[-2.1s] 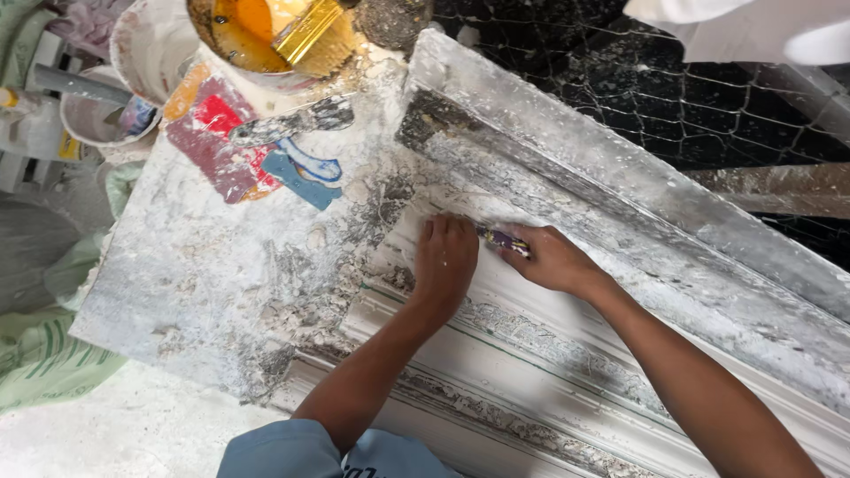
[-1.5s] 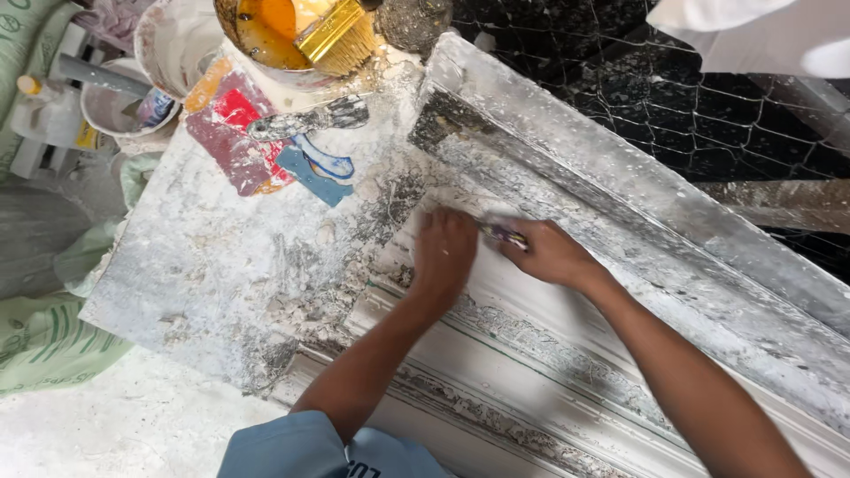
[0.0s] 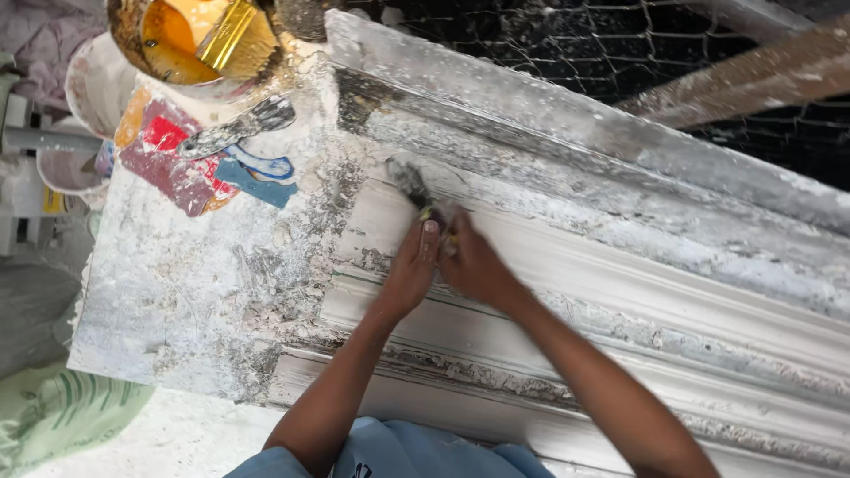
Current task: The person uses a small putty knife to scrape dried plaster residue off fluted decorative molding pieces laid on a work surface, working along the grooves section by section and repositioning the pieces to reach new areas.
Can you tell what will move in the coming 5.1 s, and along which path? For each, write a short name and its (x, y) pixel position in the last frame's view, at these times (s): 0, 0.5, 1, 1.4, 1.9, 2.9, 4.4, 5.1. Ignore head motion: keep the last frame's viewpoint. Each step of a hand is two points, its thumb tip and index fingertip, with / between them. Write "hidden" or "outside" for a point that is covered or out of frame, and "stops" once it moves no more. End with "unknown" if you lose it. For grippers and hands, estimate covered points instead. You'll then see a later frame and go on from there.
small putty knife with purple handle: (422, 202) (444, 201) (429, 197) (443, 202) (502, 219) (608, 243) (697, 277) (751, 292)
left hand: (429, 223)/(434, 216) (429, 206)/(415, 198) (386, 183)/(421, 182) (405, 181)/(442, 186) (475, 203)/(500, 207) (587, 226)/(597, 225) (679, 269)/(678, 265) (746, 286)/(748, 285)
right hand: (431, 245)/(439, 201) (604, 327)/(619, 311) (628, 334)/(643, 328) (629, 337)/(639, 329) (626, 339)/(638, 329) (612, 325)/(639, 322) (755, 370)/(784, 366) (749, 366)/(777, 361)

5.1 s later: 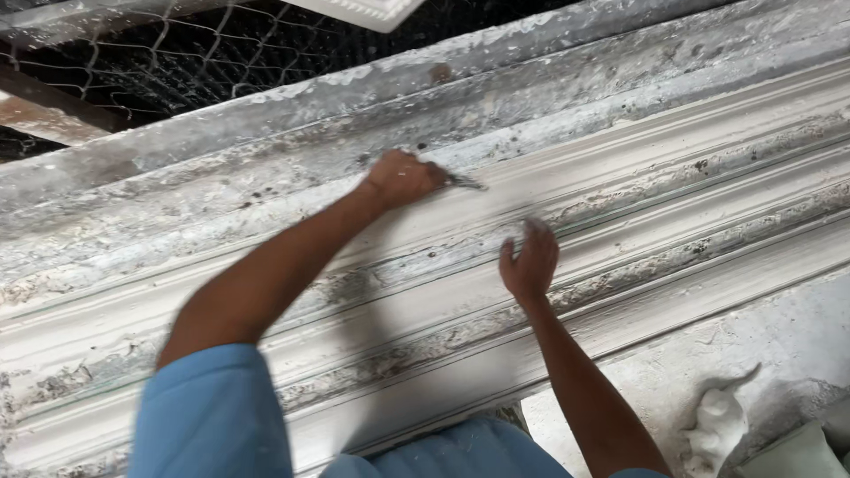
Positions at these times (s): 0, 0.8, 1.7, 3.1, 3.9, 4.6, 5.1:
small putty knife with purple handle: (446, 179) (447, 185) (587, 132) (676, 110) (719, 93) (736, 93) (767, 88)
left hand: (433, 178)/(443, 174) (415, 186)/(441, 173) (579, 132)/(587, 128) (658, 109)/(665, 107) (698, 97)/(718, 82) (709, 104)/(734, 86) (746, 97)/(755, 83)
right hand: (510, 237)/(528, 216) (673, 184)/(686, 170) (668, 185)/(683, 167) (792, 145)/(807, 127) (799, 157)/(804, 137) outside outside

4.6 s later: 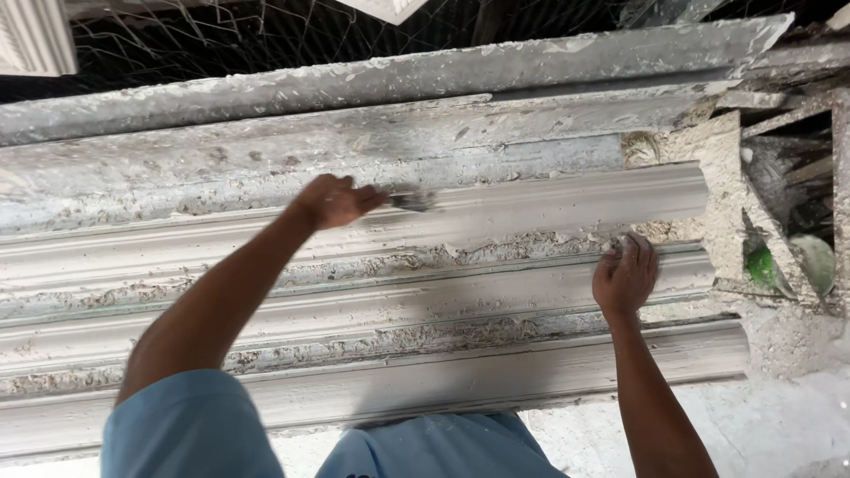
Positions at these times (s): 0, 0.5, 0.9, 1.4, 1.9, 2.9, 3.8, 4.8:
small putty knife with purple handle: (392, 199) (439, 198) (471, 194) (527, 182) (553, 186) (681, 175) (423, 264) outside
left hand: (355, 206)/(387, 192) (408, 205)/(428, 191) (451, 199)/(459, 189) (501, 185)/(521, 174) (529, 186)/(550, 176) (651, 179)/(646, 182) (417, 289)/(411, 277) outside
right hand: (612, 252)/(624, 237) (610, 257)/(623, 241) (609, 256)/(623, 240) (607, 257)/(621, 238) (605, 257)/(620, 240) (609, 258)/(623, 240) (609, 240)/(622, 219) (72, 432)/(75, 426)

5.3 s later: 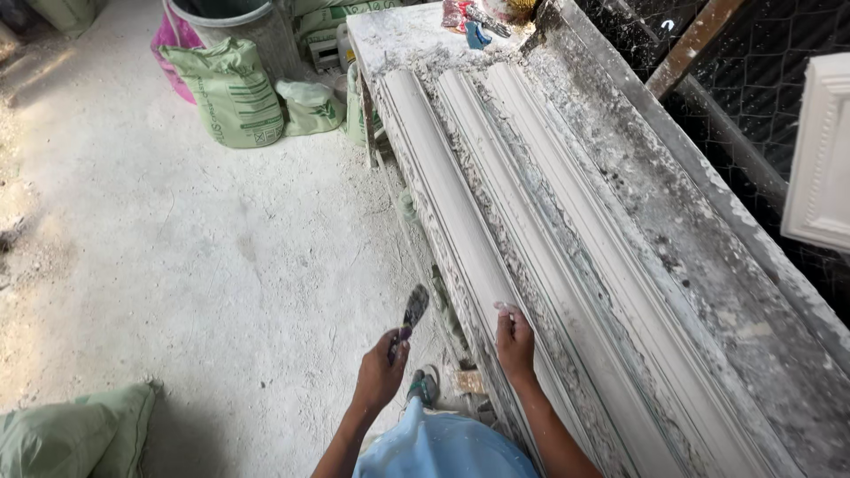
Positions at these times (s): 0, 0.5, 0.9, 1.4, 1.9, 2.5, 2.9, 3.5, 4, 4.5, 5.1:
small putty knife with purple handle: (406, 324) (426, 231) (432, 153) (428, 151) (448, 140) (502, 114) (498, 143) (526, 176) (536, 199) (485, 170) (453, 182)
left hand: (405, 345)/(400, 332) (424, 248)/(419, 237) (429, 170)/(425, 156) (427, 168)/(423, 156) (447, 160)/(440, 140) (509, 131)/(500, 112) (500, 159)/(491, 143) (532, 195)/(520, 168) (530, 194)/(523, 192) (481, 163)/(481, 169) (450, 164)/(453, 171)
right hand: (500, 306)/(493, 301) (516, 241)/(511, 240) (507, 187)/(504, 188) (502, 179)/(501, 180) (527, 208)/(542, 204) (527, 212)/(544, 207) (526, 215)/(542, 210) (537, 175)/(532, 186) (529, 186)/(537, 195) (483, 181)/(492, 175) (453, 197)/(455, 187)

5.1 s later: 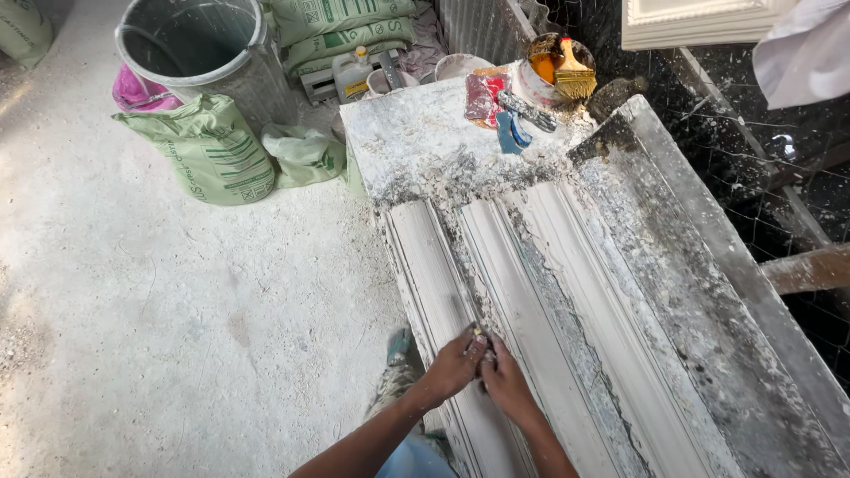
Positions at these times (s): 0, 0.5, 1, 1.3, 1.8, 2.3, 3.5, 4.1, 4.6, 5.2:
small putty knife with purple handle: (483, 343) (545, 286) (541, 258) (543, 265) (541, 269) (541, 270) (529, 251) (495, 226) (517, 209) (516, 220)
left hand: (482, 339)/(484, 329) (506, 268)/(507, 257) (551, 303)/(534, 247) (561, 303)/(533, 261) (553, 301)/(525, 266) (557, 295)/(529, 263) (547, 264)/(524, 227) (486, 236)/(483, 223) (496, 204)/(517, 208) (497, 208)/(510, 217)
right hand: (483, 358)/(484, 332) (538, 293)/(545, 291) (538, 256)/(547, 275) (540, 243)/(546, 264) (538, 252)/(544, 272) (538, 248)/(544, 269) (529, 214)/(533, 236) (573, 389)/(556, 385) (526, 415)/(560, 429) (517, 408)/(549, 431)

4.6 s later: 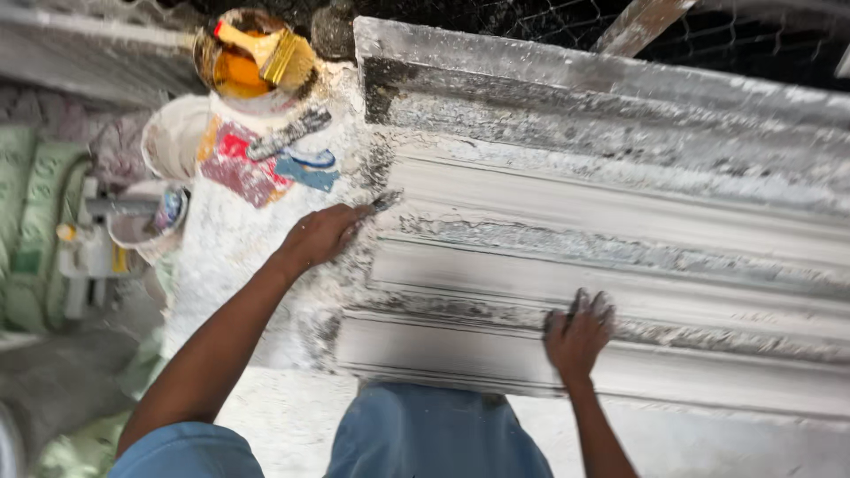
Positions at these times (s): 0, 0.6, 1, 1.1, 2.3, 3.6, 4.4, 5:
small putty knife with purple handle: (369, 210) (379, 213) (373, 214) (383, 214) (392, 213) (406, 218) (429, 223) (389, 215)
left hand: (352, 229)/(369, 210) (355, 227)/(372, 217) (356, 229)/(375, 217) (361, 231)/(378, 219) (375, 226)/(388, 220) (377, 235)/(393, 223) (400, 235)/(413, 226) (382, 235)/(395, 225)

